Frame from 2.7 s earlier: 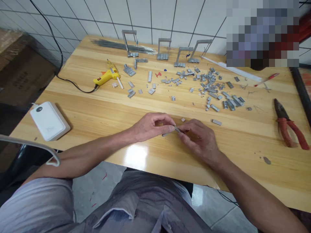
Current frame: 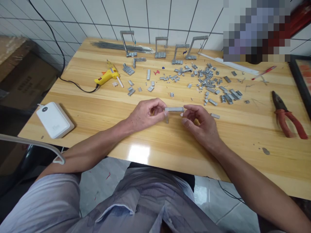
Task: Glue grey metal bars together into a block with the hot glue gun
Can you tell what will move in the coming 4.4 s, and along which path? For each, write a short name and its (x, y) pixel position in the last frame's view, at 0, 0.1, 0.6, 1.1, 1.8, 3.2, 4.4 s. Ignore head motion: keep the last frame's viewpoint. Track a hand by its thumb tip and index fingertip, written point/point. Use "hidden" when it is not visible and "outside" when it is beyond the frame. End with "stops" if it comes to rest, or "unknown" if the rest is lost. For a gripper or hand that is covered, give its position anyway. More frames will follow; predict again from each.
L-shaped grey metal bar assembly: (173, 110) (174, 111) (177, 114) (178, 114) (180, 117) (177, 121) (173, 108)
left hand: (169, 114)/(164, 113) (170, 115)/(166, 115) (170, 123)/(165, 123) (171, 124)/(168, 119) (174, 119)/(176, 113) (177, 120)/(177, 117) (170, 108)/(168, 103)
right hand: (182, 118)/(183, 107) (182, 118)/(183, 107) (183, 117)/(181, 110) (184, 118)/(182, 112) (182, 122)/(180, 117) (181, 123)/(180, 120) (177, 123)/(177, 118)

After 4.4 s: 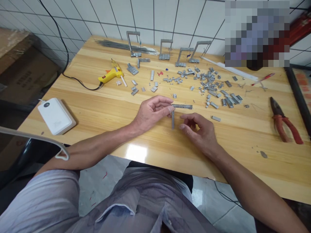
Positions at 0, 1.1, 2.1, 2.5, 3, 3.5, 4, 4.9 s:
L-shaped grey metal bar assembly: (177, 109) (178, 99) (175, 99) (180, 107) (185, 119) (249, 120) stops
left hand: (175, 109)/(172, 104) (176, 113)/(171, 113) (174, 114)/(169, 113) (175, 120)/(173, 120) (176, 131)/(175, 129) (175, 129)/(174, 126) (176, 127)/(174, 126) (171, 114)/(174, 118)
right hand: (180, 124)/(180, 119) (196, 114)/(193, 116) (240, 97)/(235, 97) (181, 121)/(181, 117) (177, 126)/(178, 129) (249, 123)/(248, 126) (245, 114)/(253, 118) (206, 110)/(200, 108)

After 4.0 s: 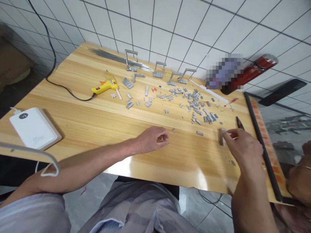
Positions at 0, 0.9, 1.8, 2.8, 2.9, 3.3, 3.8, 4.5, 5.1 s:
left hand: (167, 141)/(165, 140) (164, 130)/(166, 133) (174, 113)/(167, 122) (180, 122)/(165, 127) (183, 120)/(169, 125) (185, 121)/(172, 130) (183, 124)/(170, 128) (182, 125)/(169, 128) (181, 120)/(173, 129)
right hand: (220, 130)/(225, 133) (192, 127)/(188, 125) (183, 130)/(179, 127) (181, 130)/(177, 128) (181, 130)/(176, 129) (183, 132)/(178, 132) (178, 140)/(175, 141) (177, 140)/(173, 141) (197, 125)/(192, 123)

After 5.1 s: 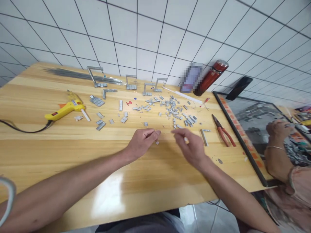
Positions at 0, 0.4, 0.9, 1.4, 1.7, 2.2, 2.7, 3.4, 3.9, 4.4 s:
short grey metal bar: hidden hidden (176, 116) (177, 116) (183, 115) (162, 132) (161, 135) (163, 135) (162, 135) (160, 134)
left hand: (160, 131)/(154, 143) (161, 131)/(156, 144) (162, 132)/(159, 145) (163, 134)/(159, 147) (163, 134)/(159, 147) (163, 136)/(163, 130) (163, 139)/(163, 135) (164, 141)/(165, 132) (158, 140)/(163, 131) (157, 139)/(160, 133)
right hand: (176, 133)/(171, 132) (200, 114)/(199, 114) (181, 117)/(179, 117) (180, 117)/(179, 117) (184, 115)/(182, 117) (168, 131)/(165, 132) (165, 133)/(165, 134) (167, 132)/(165, 131) (165, 137)/(165, 135) (163, 139)/(162, 130)

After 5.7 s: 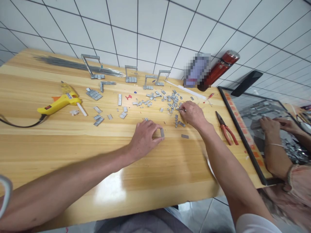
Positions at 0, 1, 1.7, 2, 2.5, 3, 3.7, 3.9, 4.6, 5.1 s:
short grey metal bar: (162, 133) (164, 139) (163, 139) (162, 139) (162, 139) (162, 139) (163, 135) (163, 134) (163, 134) (162, 131)
short grey metal bar: (181, 109) (167, 137) (166, 139) stops
left hand: (161, 137)/(161, 131) (162, 144)/(162, 136) (162, 142)/(162, 136) (163, 143)/(163, 137) (163, 141)/(163, 136) (163, 141)/(164, 137) (163, 139)/(164, 134) (162, 137)/(164, 133) (162, 137)/(164, 133) (160, 135)/(164, 130)
right hand: (182, 110)/(180, 110) (172, 140)/(167, 131) (169, 140)/(164, 135) (168, 140)/(164, 134) (169, 140)/(163, 135) (185, 126)/(183, 123) (186, 122)/(185, 127) (187, 123)/(185, 126) (186, 126)/(187, 127) (188, 122)/(186, 123)

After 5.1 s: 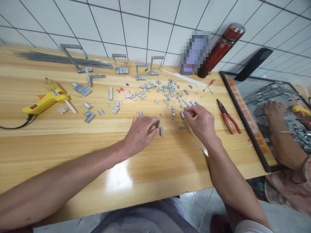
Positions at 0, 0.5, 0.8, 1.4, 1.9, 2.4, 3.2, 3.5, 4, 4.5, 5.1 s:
short grey metal bar: hidden (185, 102) (192, 93) (169, 119) (170, 119) (165, 122) (160, 127) (160, 127) (165, 123) (161, 127) (163, 125)
left hand: (156, 128)/(160, 123) (154, 127)/(159, 121) (154, 126)/(159, 122) (155, 125)/(159, 120) (155, 125)/(158, 121) (159, 126)/(159, 124) (154, 124)/(153, 130) (155, 125)/(154, 130) (155, 120)/(152, 122) (162, 128)/(158, 130) (163, 130)/(159, 130)
right hand: (186, 113)/(184, 114) (186, 100)/(185, 102) (192, 91)/(191, 95) (170, 120)/(166, 114) (170, 123)/(166, 113) (166, 126)/(163, 117) (165, 130)/(156, 126) (167, 129)/(157, 127) (168, 123)/(164, 118) (160, 129)/(161, 128) (164, 127)/(167, 126)

